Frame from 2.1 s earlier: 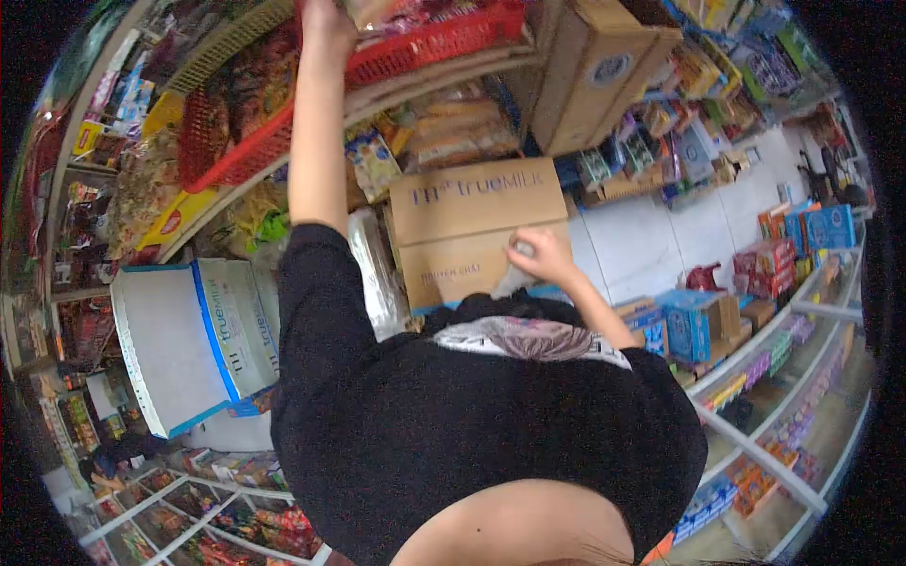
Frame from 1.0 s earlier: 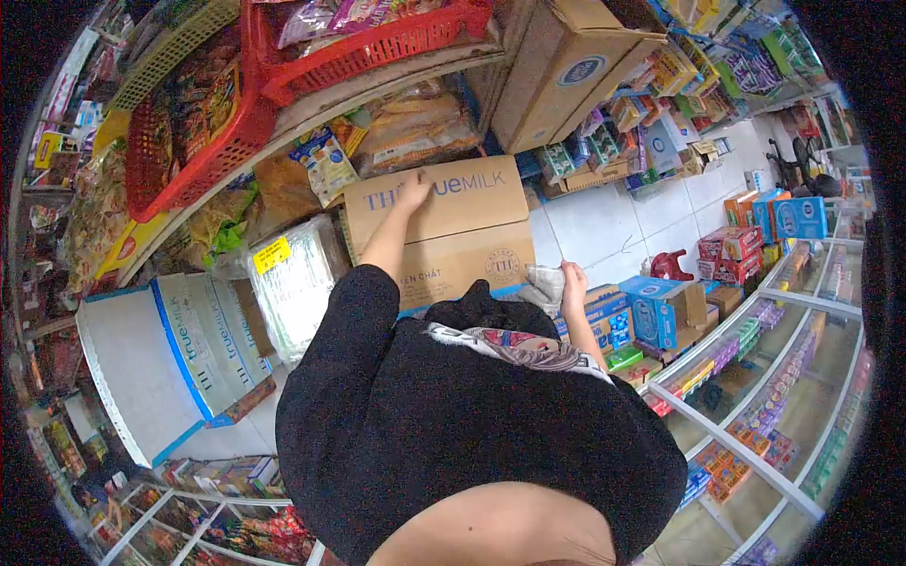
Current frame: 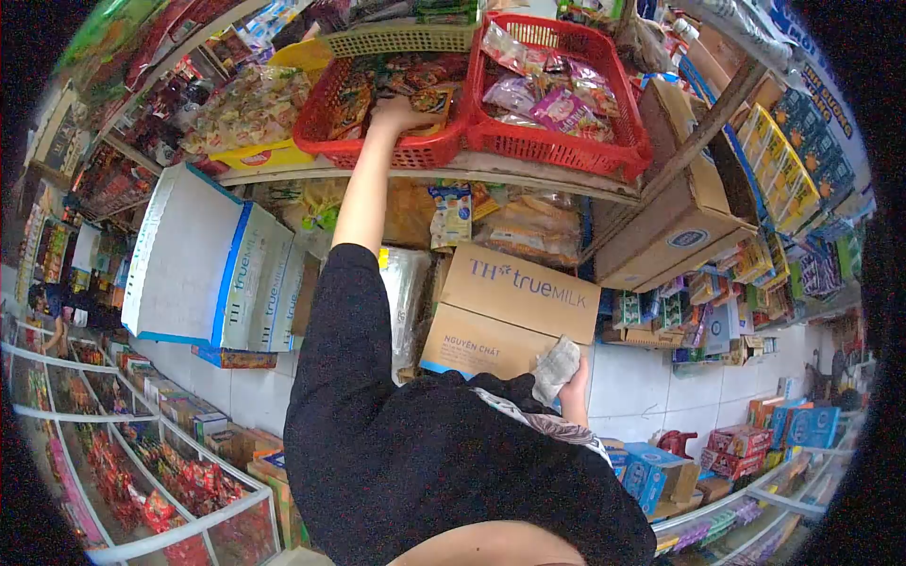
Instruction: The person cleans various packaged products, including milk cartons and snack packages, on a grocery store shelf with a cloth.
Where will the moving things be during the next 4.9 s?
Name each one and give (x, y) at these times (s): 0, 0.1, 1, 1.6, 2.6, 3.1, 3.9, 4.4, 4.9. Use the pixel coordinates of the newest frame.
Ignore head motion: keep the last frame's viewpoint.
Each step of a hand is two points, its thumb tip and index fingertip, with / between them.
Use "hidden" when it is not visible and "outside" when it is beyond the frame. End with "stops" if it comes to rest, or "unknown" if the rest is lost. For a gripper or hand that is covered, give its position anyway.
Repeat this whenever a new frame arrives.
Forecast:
grey cleaning cloth: (555, 369) (555, 369) (562, 345) (529, 323) (540, 326) (504, 311) (554, 296) (540, 370) (588, 338)
yellow-orange seasoning packet: (432, 103) (430, 103) (500, 229) (522, 306) (524, 331) (506, 294) (520, 322) (531, 356) (577, 381)
left hand: (442, 125)/(406, 107) (434, 126)/(395, 110) (484, 220)/(501, 212) (503, 287)/(530, 294) (513, 304)/(539, 312) (483, 272)/(517, 280) (499, 293)/(528, 300) (537, 331)/(540, 313) (563, 344)/(590, 335)
right hand: (579, 354)/(565, 344) (580, 357)/(565, 348) (602, 331)/(585, 321) (519, 300)/(535, 297) (550, 285)/(561, 280) (498, 343)/(500, 317) (551, 294)/(565, 280) (531, 384)/(546, 357) (582, 347)/(596, 318)

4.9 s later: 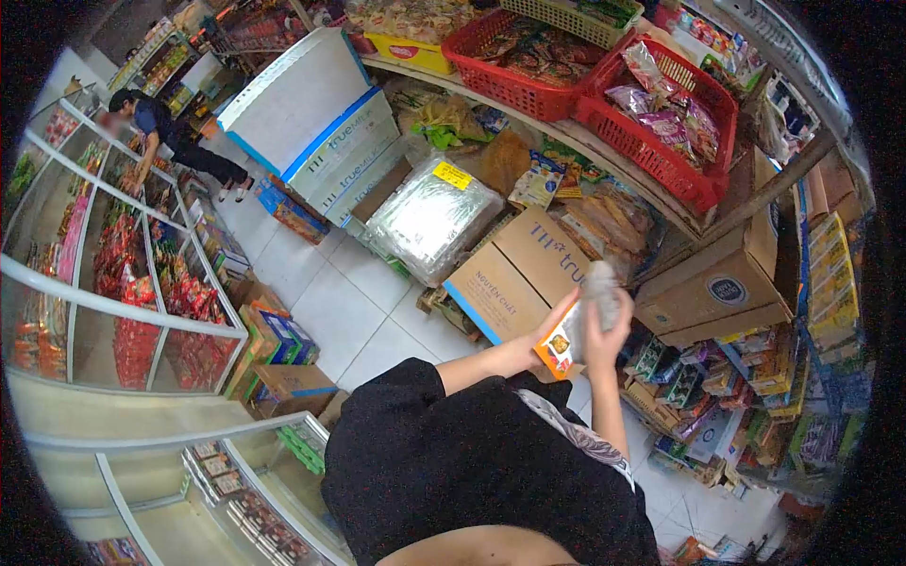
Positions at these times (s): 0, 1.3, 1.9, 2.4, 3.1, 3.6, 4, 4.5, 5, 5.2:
grey cleaning cloth: (599, 300) (580, 302) (546, 263) (506, 240) (484, 236) (475, 254) (514, 279) (513, 311) stops
yellow-orange seasoning packet: (569, 335) (547, 311) (530, 289) (485, 265) (484, 229) (498, 230) (483, 205) (524, 120) (552, 62) (551, 62)
left hand: (575, 292)/(602, 299) (545, 278)/(568, 281) (529, 253)/(550, 257) (472, 227)/(504, 235) (468, 193)/(501, 198) (476, 197)/(515, 212) (463, 167)/(508, 181) (530, 1)/outside (552, 74)/(535, 73) (552, 77)/(536, 70)
right hand: (589, 304)/(614, 287) (575, 294)/(576, 281) (543, 255)/(546, 248) (504, 228)/(515, 221) (477, 232)/(485, 221) (470, 243)/(480, 228) (514, 266)/(526, 261) (514, 297)/(525, 292) (519, 313)/(527, 311) (516, 306)/(526, 303)

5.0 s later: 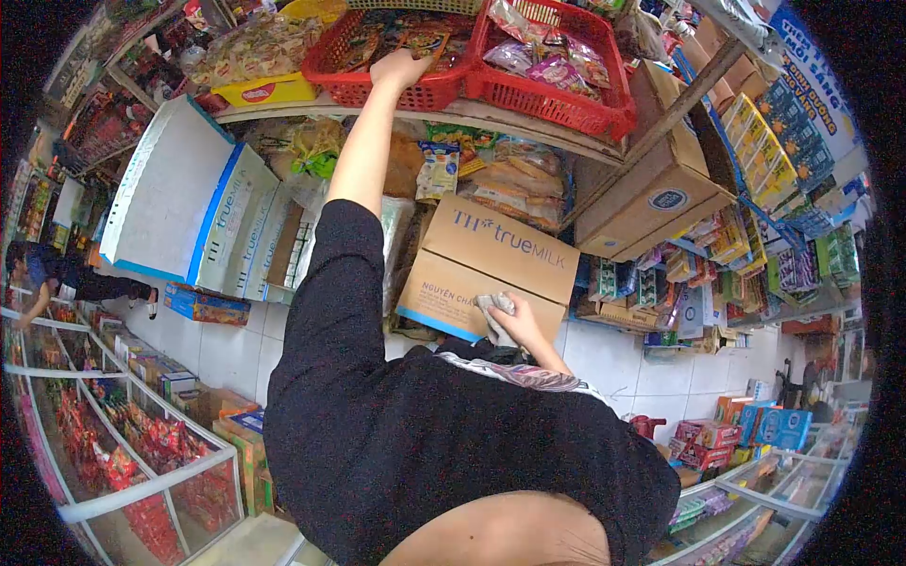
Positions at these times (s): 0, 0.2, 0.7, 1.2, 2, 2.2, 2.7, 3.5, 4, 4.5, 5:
grey cleaning cloth: (495, 314) (492, 310) (506, 316) (517, 299) (515, 306) (517, 305) (505, 278) (507, 267) (428, 287) (474, 350) (473, 342)
teal-green seasoning packet: hidden hidden hidden hidden hidden (373, 31) (425, 36) (463, 229) (467, 245) (475, 267) (439, 296)
left hand: (431, 59)/(410, 64) (434, 63)/(412, 61) (396, 53)/(373, 24) (401, 41)/(390, 39) (378, 32)/(375, 32) (372, 28)/(367, 27) (372, 44)/(369, 45) (408, 218)/(443, 194) (404, 253)/(448, 245) (493, 312)/(495, 272) (409, 297)/(429, 270)
right hand: (492, 308)/(496, 302) (487, 303)/(492, 295) (503, 311)/(510, 302) (518, 285)/(524, 277) (512, 298)/(520, 292) (515, 299)/(520, 296) (504, 265)/(507, 257) (498, 265)/(513, 244) (438, 284)/(436, 268) (490, 260)/(476, 256) (458, 288)/(449, 270)

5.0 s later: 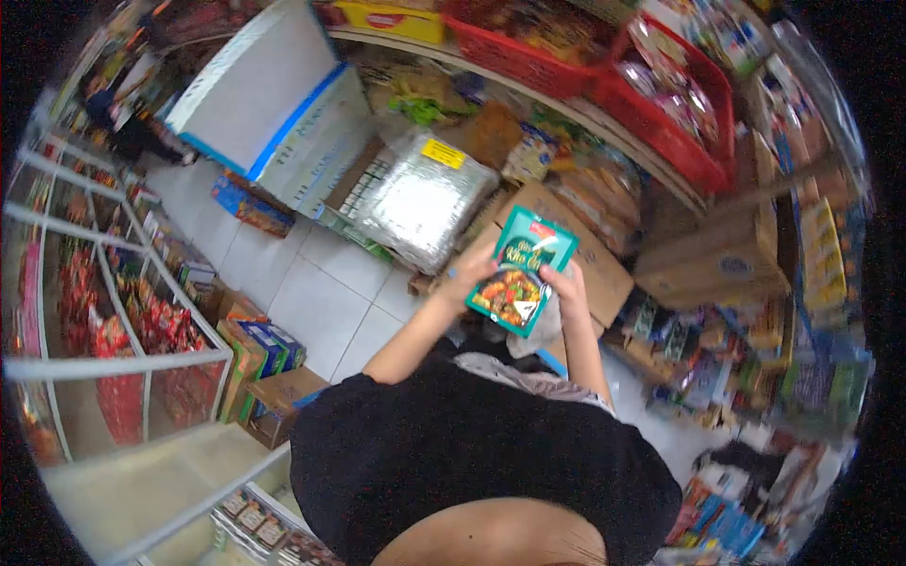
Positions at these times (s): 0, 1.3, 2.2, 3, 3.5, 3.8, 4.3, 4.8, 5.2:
grey cleaning cloth: (538, 325) (495, 245) (514, 271) (483, 289) (471, 289) (423, 306) (369, 369) (381, 359) (377, 311)
teal-green seasoning packet: (521, 270) (483, 275) (488, 266) (483, 246) (459, 262) (412, 281) (348, 342) (365, 366) (365, 332)
left hand: (495, 260)/(517, 242) (457, 260)/(482, 259) (467, 244)/(494, 251) (463, 226)/(492, 235) (443, 244)/(468, 249) (390, 270)/(414, 269) (321, 351)/(338, 333) (341, 364)/(355, 345) (334, 325)/(356, 311)
right hand: (544, 269)/(538, 250) (482, 240)/(486, 225) (499, 242)/(506, 228) (473, 284)/(475, 271) (456, 261)/(461, 251) (402, 286)/(404, 272) (352, 371)/(342, 363) (352, 355)/(346, 343) (353, 299)/(349, 286)

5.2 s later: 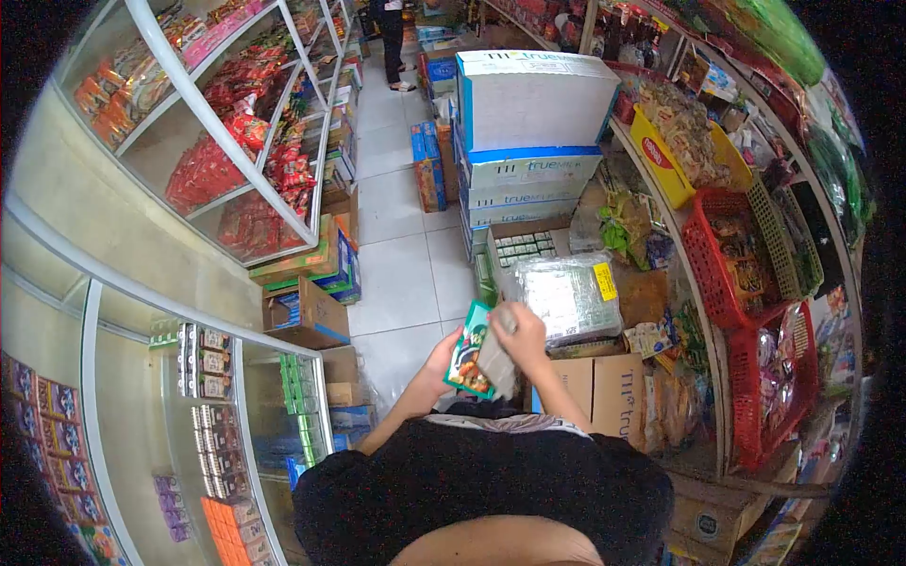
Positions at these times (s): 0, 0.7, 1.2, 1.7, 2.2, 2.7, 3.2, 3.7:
grey cleaning cloth: (500, 347) (467, 333) (512, 328) (495, 313) (515, 312) (523, 315) (509, 354) (549, 350)
teal-green seasoning packet: (476, 351) (479, 300) (495, 283) (492, 292) (498, 304) (505, 324) (500, 306) (559, 296)
left hand: (461, 325)/(485, 332) (457, 284)/(484, 291) (485, 280)/(491, 273) (472, 278)/(507, 270) (487, 282)/(514, 278) (491, 291)/(522, 292) (499, 287)/(501, 279) (474, 283)/(488, 283)
right hand: (492, 323)/(499, 313) (466, 327)/(468, 315) (527, 289)/(522, 286) (506, 273)/(514, 266) (517, 279)/(527, 272) (522, 284)/(532, 277) (494, 347)/(505, 336) (571, 316)/(576, 303)

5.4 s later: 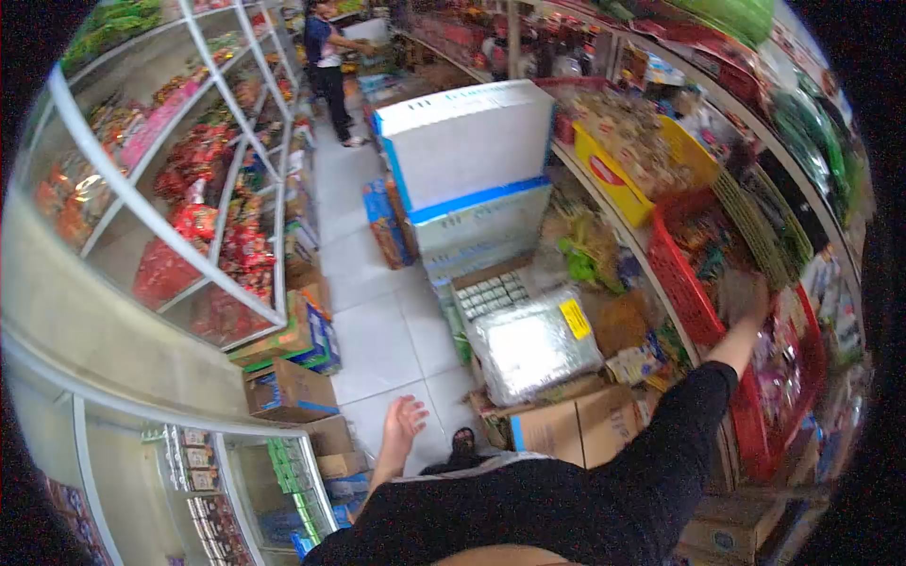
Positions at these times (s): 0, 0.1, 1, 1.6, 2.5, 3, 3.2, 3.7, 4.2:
grey cleaning cloth: (738, 294) (745, 290) (735, 296) (680, 322) (446, 375) (435, 375) (420, 387) (433, 398) (448, 389)
red-orange seasoning packet: hidden hidden hidden (750, 291) (416, 389) (429, 388) (431, 375) (435, 376) (422, 375)
left hand: (399, 398)/(413, 397) (400, 399)/(415, 398) (417, 376)/(430, 377) (419, 374)/(433, 375) (403, 370)/(433, 364) (401, 372)/(433, 365) (402, 369)/(434, 367) (404, 367)/(437, 364) (395, 364)/(429, 355)
right hand: (739, 282)/(742, 276) (752, 271)/(745, 265) (758, 273)/(759, 275) (737, 286)/(756, 263) (474, 334)/(473, 315) (442, 391)/(423, 373) (427, 398)/(411, 381) (434, 401)/(425, 379) (449, 382)/(451, 364)

